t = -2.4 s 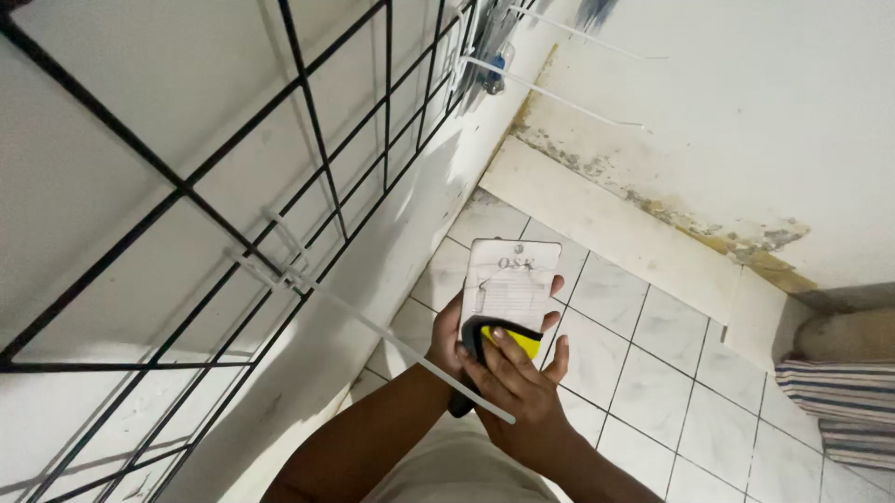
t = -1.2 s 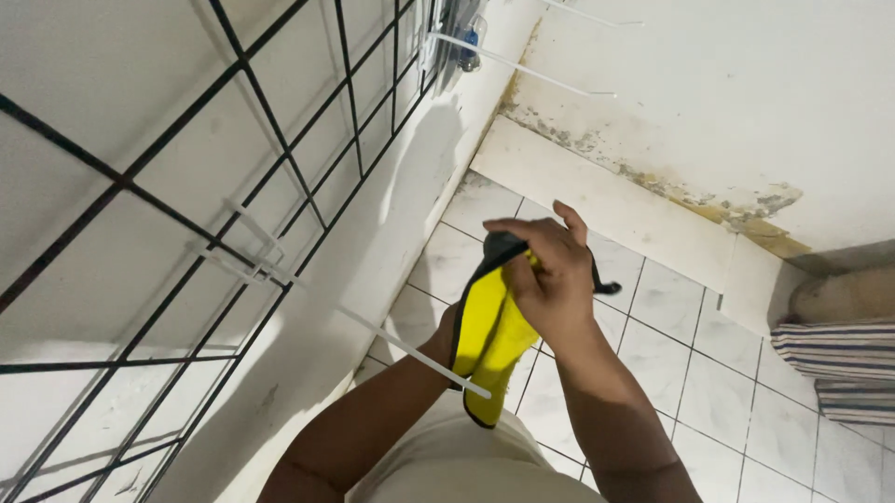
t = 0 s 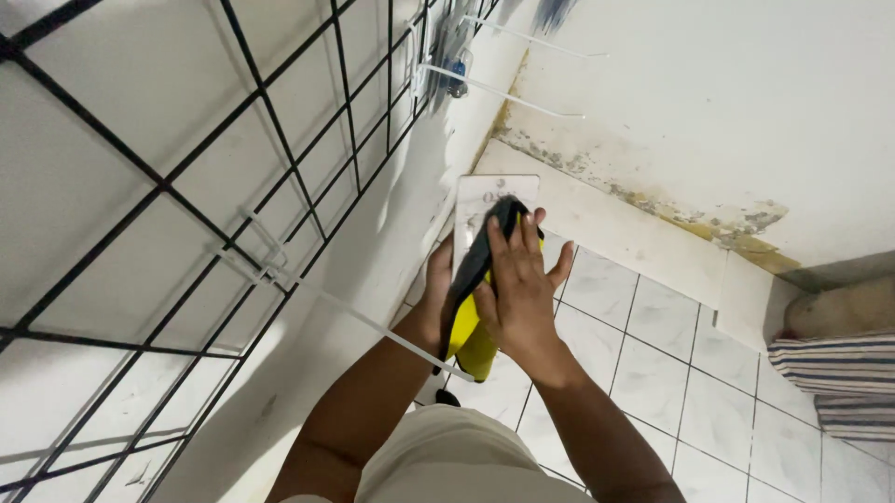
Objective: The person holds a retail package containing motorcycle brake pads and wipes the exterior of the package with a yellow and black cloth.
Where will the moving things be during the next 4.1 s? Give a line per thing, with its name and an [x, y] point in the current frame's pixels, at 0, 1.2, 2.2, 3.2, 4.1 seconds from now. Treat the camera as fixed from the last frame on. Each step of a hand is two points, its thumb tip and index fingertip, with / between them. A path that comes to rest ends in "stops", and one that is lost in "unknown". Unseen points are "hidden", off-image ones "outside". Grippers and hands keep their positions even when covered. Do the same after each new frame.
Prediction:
blue OSK brake pad package: [489, 224] [496, 228] [479, 230] [479, 234] [476, 240]
yellow and black cloth: [482, 286] [512, 292] [486, 314] [481, 318] [483, 328]
left hand: [457, 201]/[488, 196] [493, 230]/[470, 186] [425, 198]/[517, 193] [441, 201]/[524, 199] [422, 207]/[517, 202]
right hand: [477, 278]/[488, 224] [522, 288]/[524, 240] [489, 323]/[465, 295] [487, 333]/[465, 299] [488, 339]/[465, 312]

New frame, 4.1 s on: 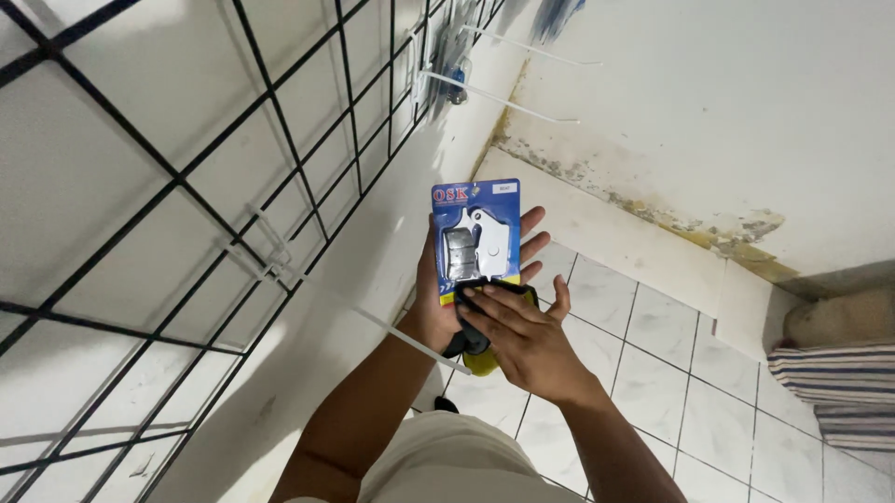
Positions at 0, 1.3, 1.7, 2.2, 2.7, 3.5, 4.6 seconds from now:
yellow and black cloth: [482, 327] [463, 341] [459, 337] [477, 337] [460, 340] [458, 342] [470, 327]
left hand: [424, 208]/[517, 204] [422, 209]/[517, 205] [434, 217]/[525, 212] [408, 213]/[502, 198] [443, 220]/[508, 201] [426, 218]/[503, 198] [427, 211]/[511, 202]
right hand: [487, 338]/[465, 311] [476, 333]/[451, 308] [470, 337]/[443, 314] [490, 331]/[466, 302] [463, 350]/[441, 316] [466, 346]/[445, 323] [480, 330]/[456, 299]

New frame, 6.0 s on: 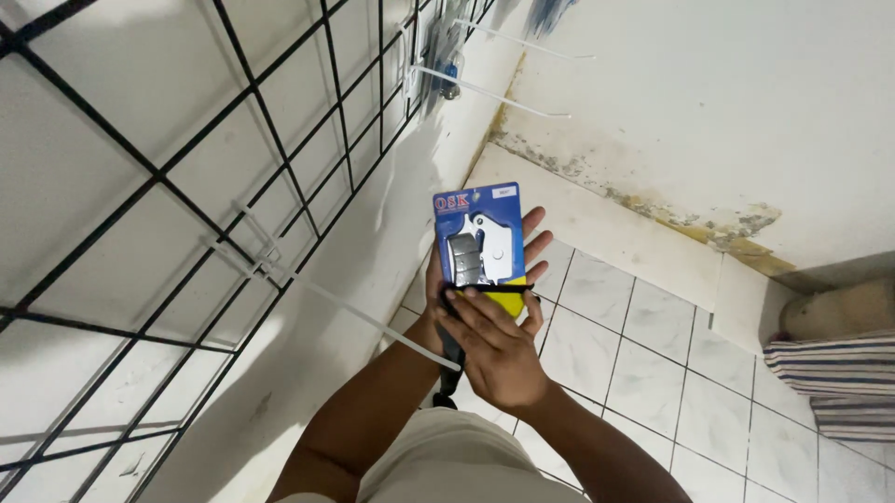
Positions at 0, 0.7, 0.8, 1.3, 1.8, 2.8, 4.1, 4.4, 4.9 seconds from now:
blue OSK brake pad package: [480, 245] [463, 234] [456, 232] [463, 237] [462, 240] [476, 259] [499, 248] [502, 248] [508, 252]
yellow and black cloth: [482, 310] [457, 333] [466, 329] [461, 330] [470, 349] [495, 308] [508, 309] [506, 315] [514, 315]
left hand: [454, 208]/[523, 210] [418, 199]/[507, 194] [407, 199]/[503, 191] [406, 212]/[505, 197] [387, 229]/[490, 188] [447, 263]/[467, 249] [490, 286]/[448, 228] [494, 288]/[455, 225] [496, 296]/[458, 237]
right hand: [461, 340]/[434, 313] [470, 331]/[442, 301] [481, 325]/[455, 292] [479, 326]/[458, 290] [491, 330]/[490, 285] [506, 307]/[534, 247] [503, 296]/[544, 247] [517, 307]/[534, 248] [511, 305]/[536, 253]

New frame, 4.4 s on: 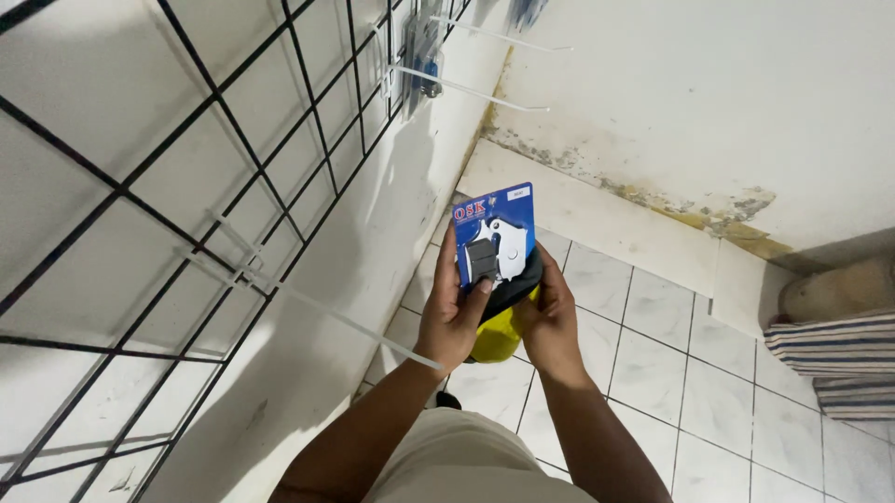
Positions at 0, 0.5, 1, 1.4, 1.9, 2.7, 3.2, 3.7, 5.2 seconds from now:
blue OSK brake pad package: [495, 243] [501, 247] [502, 241] [485, 242] [475, 233] [469, 225] [476, 225] [480, 224] [476, 239]
yellow and black cloth: [503, 310] [512, 310] [508, 318] [498, 312] [487, 284] [479, 283] [486, 280] [490, 278] [498, 287]
left hand: [488, 284]/[447, 222] [491, 292]/[450, 234] [490, 294]/[448, 222] [477, 291]/[430, 222] [459, 287]/[419, 224] [444, 280]/[407, 216] [453, 280]/[419, 217] [460, 280]/[430, 213] [479, 298]/[430, 230]
right hand: [514, 302]/[529, 242] [508, 300]/[531, 247] [512, 299]/[517, 253] [500, 295]/[505, 250] [489, 276]/[524, 212] [470, 275]/[511, 196] [493, 266]/[517, 193] [484, 276]/[520, 202] [477, 288]/[501, 240]

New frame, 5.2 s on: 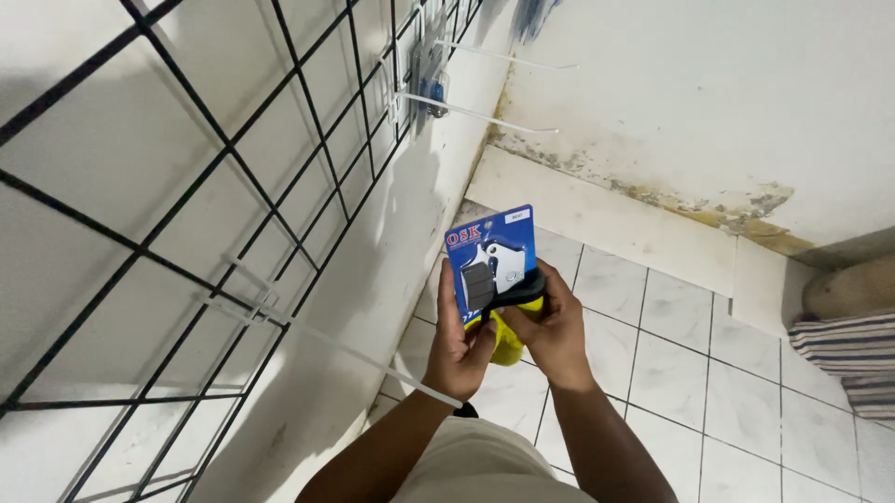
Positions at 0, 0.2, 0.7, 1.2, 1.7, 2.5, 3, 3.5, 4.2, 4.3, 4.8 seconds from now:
blue OSK brake pad package: [492, 265] [494, 262] [490, 263] [502, 274] [511, 271] [508, 281] [517, 295] [494, 279] stops
yellow and black cloth: [516, 312] [513, 312] [511, 317] [515, 333] [532, 310] [514, 348] [536, 335] [500, 339] [520, 340] [517, 342] [512, 343]
left hand: [498, 325]/[445, 258] [492, 323]/[440, 255] [477, 311]/[430, 248] [483, 320]/[446, 250] [489, 316]/[469, 248] [482, 324]/[464, 258] [484, 332]/[455, 263] [455, 287]/[458, 284] [458, 297]/[467, 285] [455, 297]/[465, 283] [449, 289]/[459, 284]
right hand: [495, 313]/[517, 263] [503, 308]/[516, 267] [519, 296]/[529, 255] [531, 292]/[560, 275] [537, 272]/[589, 249] [538, 310]/[524, 267] [552, 290]/[558, 310] [536, 311]/[539, 273] [548, 295]/[540, 277] [549, 297]/[540, 274] [529, 302]/[532, 269]

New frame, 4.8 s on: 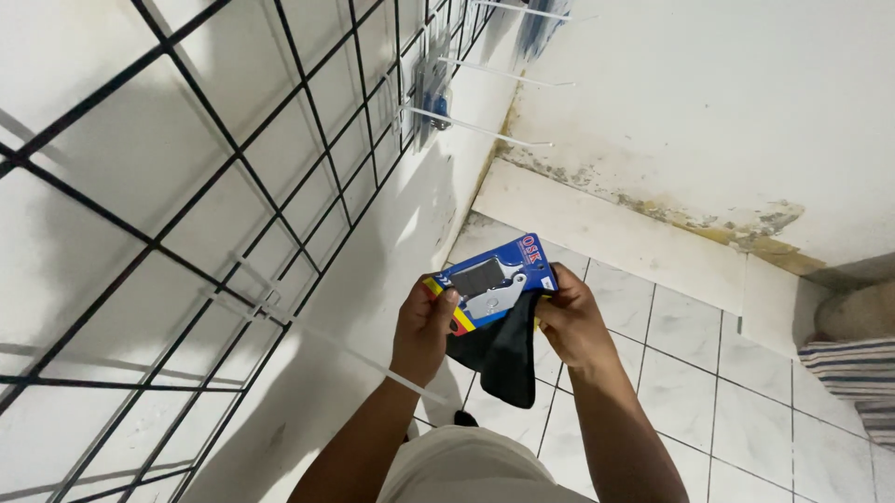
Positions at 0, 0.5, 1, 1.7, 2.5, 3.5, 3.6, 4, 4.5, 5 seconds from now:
yellow and black cloth: [508, 348] [524, 339] [514, 342] [514, 332] [516, 330] [491, 340] [494, 331] [511, 324] [501, 332] [501, 336]
left hand: [446, 294]/[456, 289] [449, 296]/[457, 287] [461, 301]/[451, 277] [478, 316]/[452, 275] [474, 309]/[449, 265] [470, 307]/[420, 247] [461, 303]/[413, 246] [474, 311]/[425, 248] [470, 313]/[428, 248] [466, 312]/[425, 248]
right hand: [525, 308]/[528, 275] [545, 308]/[547, 264] [528, 301]/[538, 277] [536, 288]/[539, 285] [517, 320]/[530, 290] [498, 310]/[506, 299] [507, 313]/[513, 297] [519, 306]/[527, 294] [522, 298]/[533, 289] [522, 305]/[531, 296]

